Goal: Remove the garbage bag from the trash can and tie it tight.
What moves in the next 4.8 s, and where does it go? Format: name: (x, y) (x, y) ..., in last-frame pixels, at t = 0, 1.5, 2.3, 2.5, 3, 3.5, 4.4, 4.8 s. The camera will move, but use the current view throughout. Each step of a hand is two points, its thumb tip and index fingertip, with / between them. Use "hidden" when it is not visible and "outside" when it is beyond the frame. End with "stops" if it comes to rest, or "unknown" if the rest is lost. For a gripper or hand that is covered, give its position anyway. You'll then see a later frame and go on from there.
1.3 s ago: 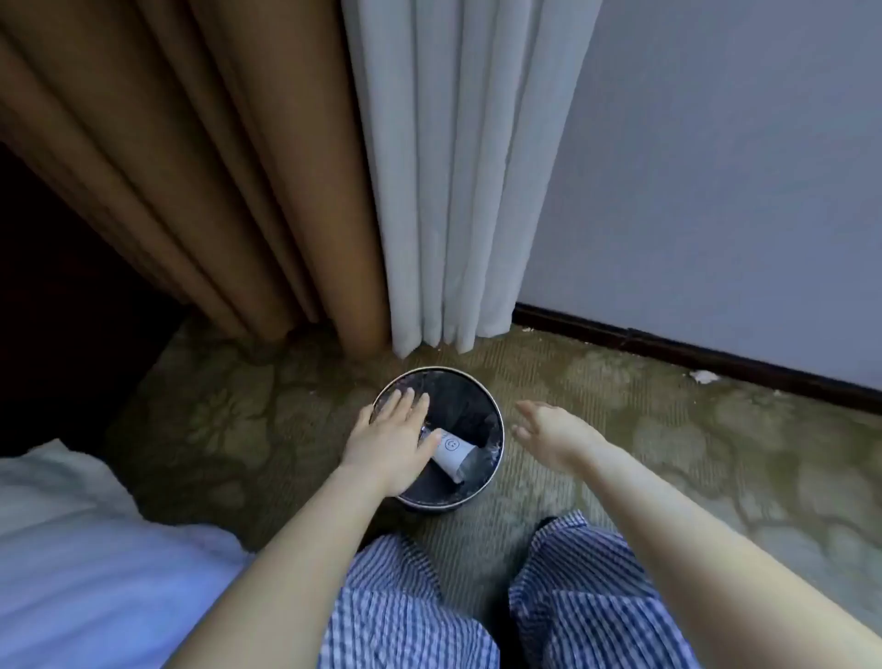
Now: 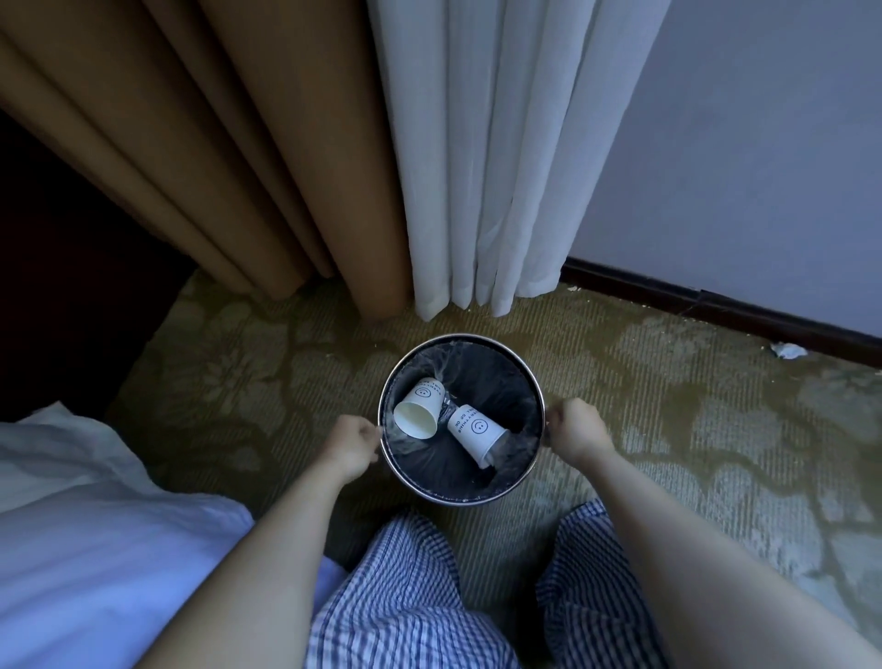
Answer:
black metal trash can sleeve with silver rim: (462, 419) (485, 431) (831, 352) (771, 339) (640, 347) (638, 356) (639, 347) (639, 347)
left hand: (375, 431)/(383, 446) (327, 479)/(321, 535) (701, 304)/(692, 312) (686, 311)/(661, 297) (612, 353)/(590, 343) (589, 381)/(563, 344) (377, 391)/(363, 381) (375, 380)/(380, 414)
right hand: (554, 420)/(549, 442) (666, 430)/(676, 486) outside (873, 423)/(853, 443) (680, 396)/(666, 406) (680, 395)/(679, 421) (542, 400)/(543, 420) (535, 402)/(510, 428)

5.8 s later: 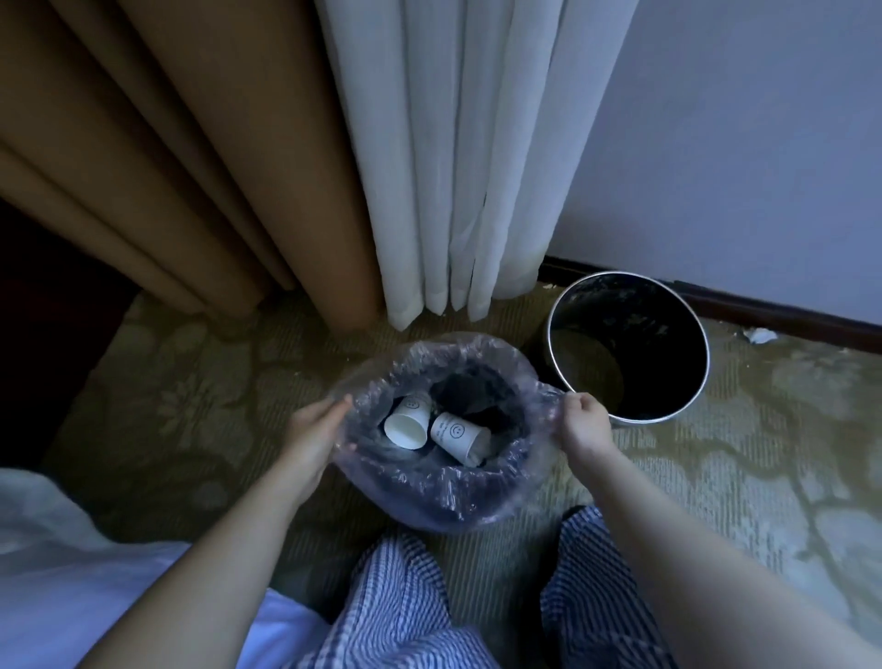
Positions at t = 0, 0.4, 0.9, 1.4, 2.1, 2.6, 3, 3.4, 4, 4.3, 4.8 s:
clear plastic garbage bag with paper cups: (446, 432) (460, 450) (467, 452) (505, 438) (502, 492) (483, 487) (487, 508) (493, 489) (505, 461) (493, 485) (506, 492)
left hand: (351, 403)/(360, 406) (377, 403)/(398, 430) (364, 428)/(367, 420) (346, 428)/(349, 455) (482, 401)/(479, 428) (455, 414)/(486, 429) (536, 465)/(512, 508) (479, 438)/(463, 476) (433, 397)/(427, 422) (470, 419)/(464, 429) (459, 406)/(433, 440)
right hand: (567, 398)/(556, 409) (526, 420)/(530, 421) (550, 427)/(566, 436) (713, 368)/(721, 392) (514, 406)/(519, 434) (478, 487)/(438, 474) (572, 359)/(583, 355) (608, 400)/(596, 386) (659, 366)/(632, 368) (520, 479)/(495, 400) (535, 412)/(574, 456)

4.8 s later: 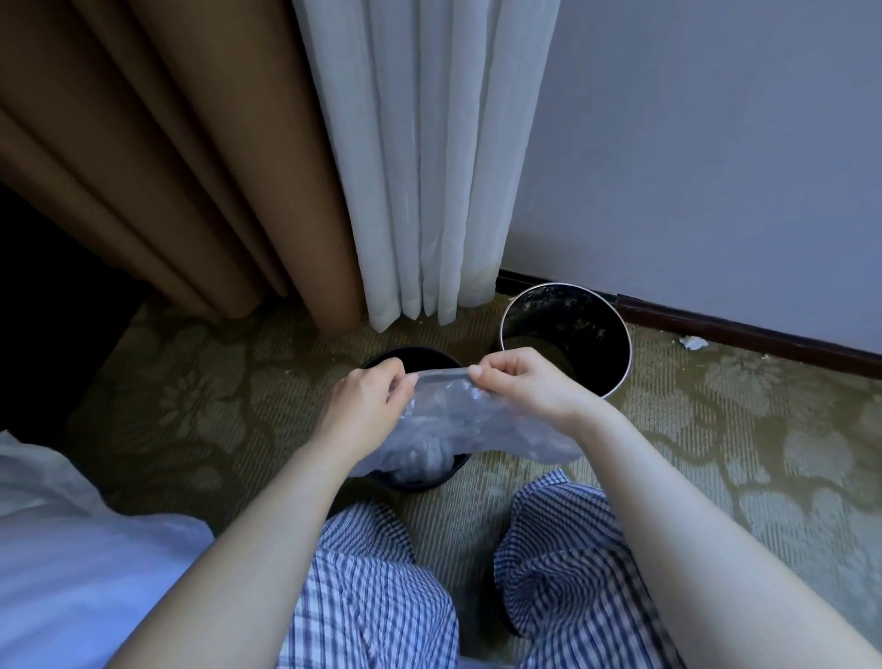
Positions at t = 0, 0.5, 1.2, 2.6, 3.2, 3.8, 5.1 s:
clear plastic garbage bag with paper cups: (441, 425) (455, 423) (448, 414) (443, 398) (445, 414) (402, 419) (440, 404)
left hand: (413, 370)/(393, 395) (384, 418)/(366, 429) (336, 383)/(345, 385) (436, 343)/(403, 305) (461, 375)/(463, 370) (420, 329)/(416, 313) (416, 357)/(421, 374)
right hand: (465, 371)/(490, 399) (543, 355)/(552, 382) (556, 345)/(559, 370) (448, 347)/(452, 360) (452, 328)/(450, 328) (408, 388)/(396, 359) (431, 345)/(417, 357)

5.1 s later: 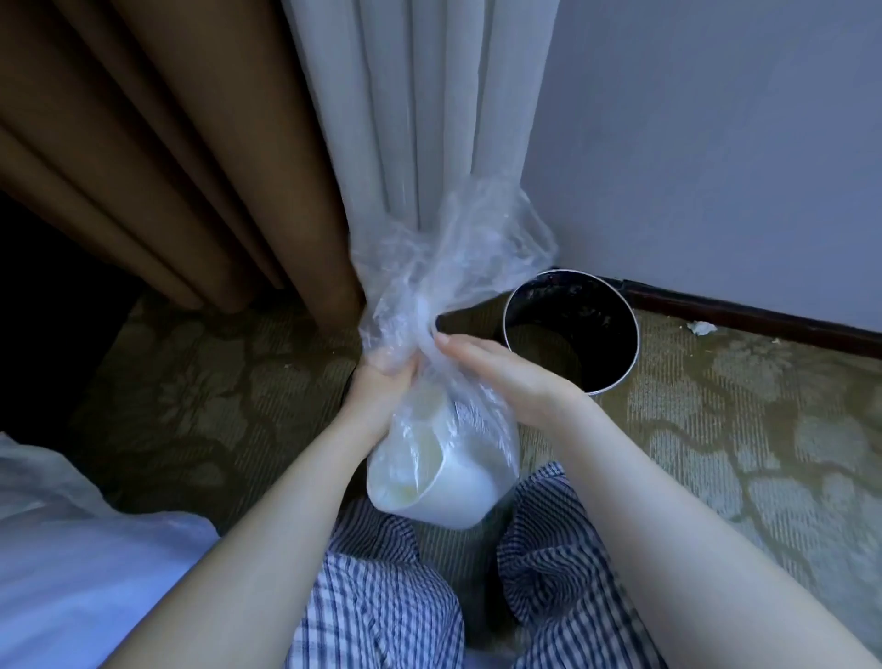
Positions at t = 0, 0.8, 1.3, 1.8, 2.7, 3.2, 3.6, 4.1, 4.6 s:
clear plastic garbage bag with paper cups: (441, 400) (431, 418) (426, 429) (477, 436) (514, 446) (428, 409) (414, 354) (468, 363) (439, 394)
left hand: (416, 351)/(421, 369) (436, 347)/(443, 360) (418, 332)/(412, 367) (345, 316)/(352, 331) (482, 387)/(463, 303) (434, 384)/(430, 395) (462, 369)/(456, 364) (446, 384)/(433, 405) (428, 407)/(404, 418)
right hand: (430, 338)/(417, 351) (391, 367)/(379, 372) (413, 419)/(411, 419) (446, 408)/(445, 416) (487, 412)/(500, 418) (458, 392)/(470, 380) (443, 350)/(413, 388) (489, 323)/(489, 333) (439, 430)/(469, 421)

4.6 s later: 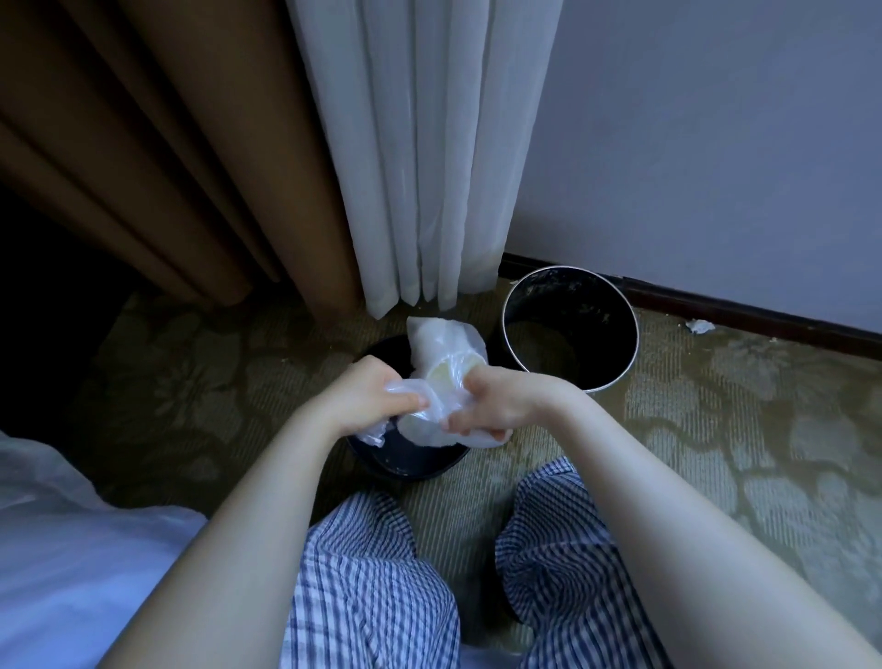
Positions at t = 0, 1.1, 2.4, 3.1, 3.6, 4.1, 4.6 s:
clear plastic garbage bag with paper cups: (438, 390) (411, 454) (440, 404) (451, 382) (443, 384) (456, 420) (477, 433)
left hand: (427, 403)/(403, 414) (443, 366)/(431, 373) (434, 339)/(435, 358) (432, 363)/(456, 382) (434, 397)/(449, 405) (441, 358)/(434, 388) (395, 349)/(386, 370)
right hand: (438, 427)/(468, 418) (422, 403)/(446, 409) (458, 334)/(442, 329) (429, 361)/(420, 360) (451, 349)/(459, 364) (444, 355)/(440, 357) (455, 348)/(444, 346)

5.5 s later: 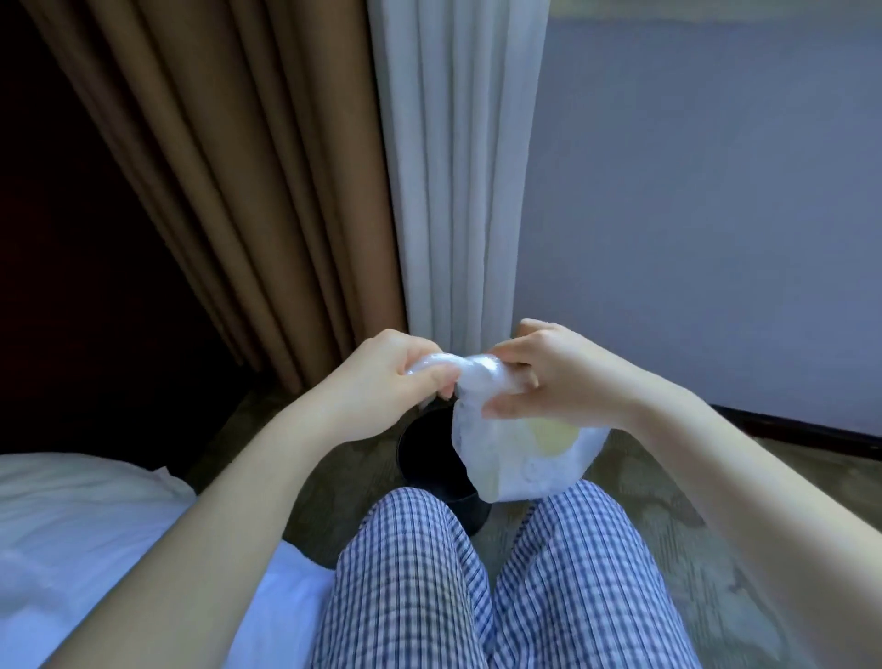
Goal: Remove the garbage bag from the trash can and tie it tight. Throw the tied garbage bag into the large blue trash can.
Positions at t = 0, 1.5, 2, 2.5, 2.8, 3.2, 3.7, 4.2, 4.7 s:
clear plastic garbage bag with paper cups: (517, 430) (659, 95) outside hidden hidden hidden hidden hidden hidden
left hand: (463, 361)/(454, 395) (574, 51)/(581, 49) outside outside unknown
right hand: (478, 411)/(508, 391) (665, 61)/(662, 85) outside unknown

